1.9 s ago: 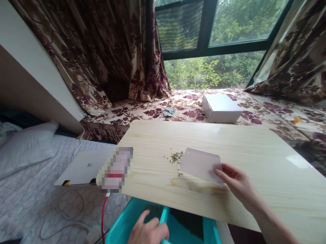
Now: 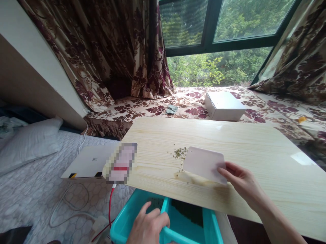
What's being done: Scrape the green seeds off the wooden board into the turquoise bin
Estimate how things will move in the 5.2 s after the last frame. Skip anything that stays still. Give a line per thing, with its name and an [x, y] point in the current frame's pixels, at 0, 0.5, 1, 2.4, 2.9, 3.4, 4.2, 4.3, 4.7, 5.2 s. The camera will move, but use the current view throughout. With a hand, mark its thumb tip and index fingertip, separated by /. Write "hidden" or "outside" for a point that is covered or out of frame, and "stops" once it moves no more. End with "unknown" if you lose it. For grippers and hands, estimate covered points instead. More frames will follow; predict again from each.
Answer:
translucent white plastic scraper: [204, 165] [204, 167] [201, 165] [205, 162] [198, 160] [197, 166] [178, 188] [191, 181] [220, 155] [206, 153]
turquoise two-compartment bin: [165, 217] [165, 217] [165, 215] hidden hidden [159, 216] [149, 225] [153, 224] [178, 218] [172, 216]
left hand: [171, 243]/[166, 229] [172, 242]/[166, 228] [167, 232]/[164, 229] unknown
right hand: [217, 166]/[214, 166] [216, 168]/[212, 168] [213, 166]/[209, 164] [216, 166]/[213, 164] [210, 163]/[207, 163] [209, 168]/[204, 167] [191, 185]/[190, 185] [206, 185]/[204, 183] [232, 160]/[229, 157] [217, 155]/[213, 154]

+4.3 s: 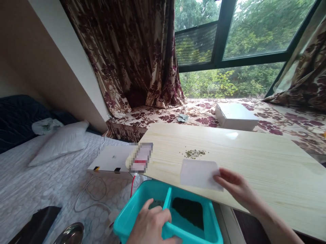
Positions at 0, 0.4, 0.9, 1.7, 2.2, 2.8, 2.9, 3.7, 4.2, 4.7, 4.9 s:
translucent white plastic scraper: [201, 174] [228, 157] [215, 155] [224, 165] [225, 171] [220, 167] [219, 167] [222, 167] [219, 167] [215, 168] [217, 165]
turquoise two-compartment bin: [167, 211] [188, 211] [183, 212] [183, 212] [182, 213] [182, 213] [182, 213] [182, 213] [182, 213] [180, 212] [179, 211]
left hand: [174, 238]/[169, 225] [187, 225]/[187, 226] [182, 226]/[180, 226] [190, 231]/[182, 224] [186, 235]/[182, 224] [185, 233]/[182, 224] [184, 233]/[182, 224] [187, 236]/[182, 223] [189, 238]/[182, 223] [186, 239]/[180, 225] [185, 238]/[179, 224]
right hand: [213, 176]/[212, 177] [238, 161]/[237, 160] [224, 156]/[222, 157] [235, 166]/[232, 166] [237, 171]/[233, 170] [232, 168]/[229, 167] [231, 168]/[227, 167] [233, 168]/[230, 169] [232, 169]/[228, 171] [227, 170]/[223, 171] [227, 167]/[223, 169]

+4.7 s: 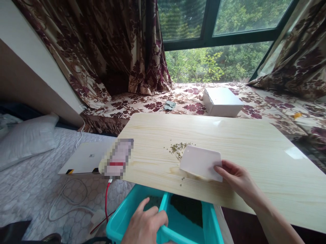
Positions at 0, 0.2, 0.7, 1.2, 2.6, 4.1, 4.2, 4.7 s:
translucent white plastic scraper: [201, 163] [203, 160] [209, 169] [211, 158] [209, 161] [207, 161] [204, 162] [203, 162]
left hand: [169, 241]/[163, 228] [169, 241]/[163, 228] [169, 242]/[163, 228] [168, 231]/[163, 226] [168, 236]/[164, 226] [172, 238]/[165, 225] [171, 238]/[165, 225] [170, 240]/[165, 226]
right hand: [214, 166]/[209, 165] [215, 164]/[210, 164] [223, 173]/[220, 172] [221, 162]/[220, 160] [221, 164]/[217, 161] [220, 164]/[216, 164] [218, 164]/[214, 164] [217, 164]/[214, 164]

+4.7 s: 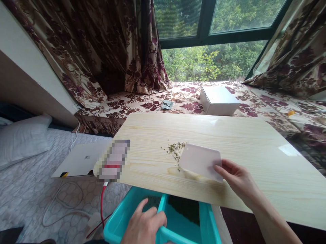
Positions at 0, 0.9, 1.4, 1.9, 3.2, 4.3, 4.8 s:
translucent white plastic scraper: [201, 162] [208, 160] [205, 162] [200, 160] [210, 160] [205, 163] [207, 164]
left hand: [168, 242]/[162, 228] [169, 243]/[162, 228] [170, 243]/[163, 228] outside/[162, 228] outside/[165, 233] [163, 238]/[161, 231] [165, 240]/[161, 230]
right hand: [214, 163]/[212, 163] [219, 163]/[218, 161] [217, 165]/[214, 164] [212, 162]/[209, 160] [223, 164]/[219, 161] [217, 164]/[213, 163] [219, 167]/[215, 164]

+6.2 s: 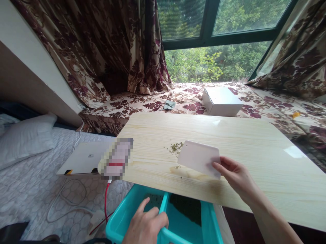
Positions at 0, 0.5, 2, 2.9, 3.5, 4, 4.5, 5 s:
translucent white plastic scraper: [200, 159] [201, 161] [198, 162] [203, 160] [214, 164] [203, 176] [164, 168] [202, 165]
turquoise two-compartment bin: [164, 213] [164, 212] [163, 213] [162, 212] [162, 213] [160, 213] [139, 217] [159, 215]
left hand: [165, 236]/[162, 229] [169, 241]/[163, 229] [168, 238]/[164, 227] [165, 236]/[163, 228] [163, 234]/[162, 229] [160, 234]/[159, 229] [140, 239]/[138, 235] [163, 243]/[159, 232]
right hand: [212, 161]/[208, 160] [213, 163]/[209, 161] [212, 165]/[208, 163] [216, 163]/[212, 161] [226, 169]/[222, 166] [217, 178]/[212, 176] [175, 171]/[172, 171] [215, 170]/[212, 167]

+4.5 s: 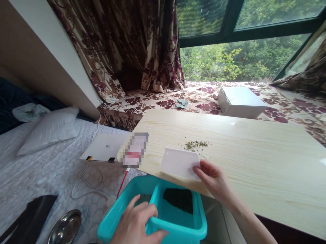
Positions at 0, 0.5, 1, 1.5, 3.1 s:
translucent white plastic scraper: [181, 164] [222, 165] [226, 169] [221, 164] [211, 162]
turquoise two-compartment bin: [154, 206] [173, 208] [180, 208] [178, 208] [175, 206]
left hand: [155, 226]/[153, 223] [176, 235]/[173, 224] [182, 231]/[180, 221] [180, 229]/[179, 221] [177, 225]/[175, 220]
right hand: [193, 167]/[189, 167] [236, 171]/[232, 169] [242, 173]/[237, 171] [237, 168]/[231, 167] [226, 166]/[221, 165]

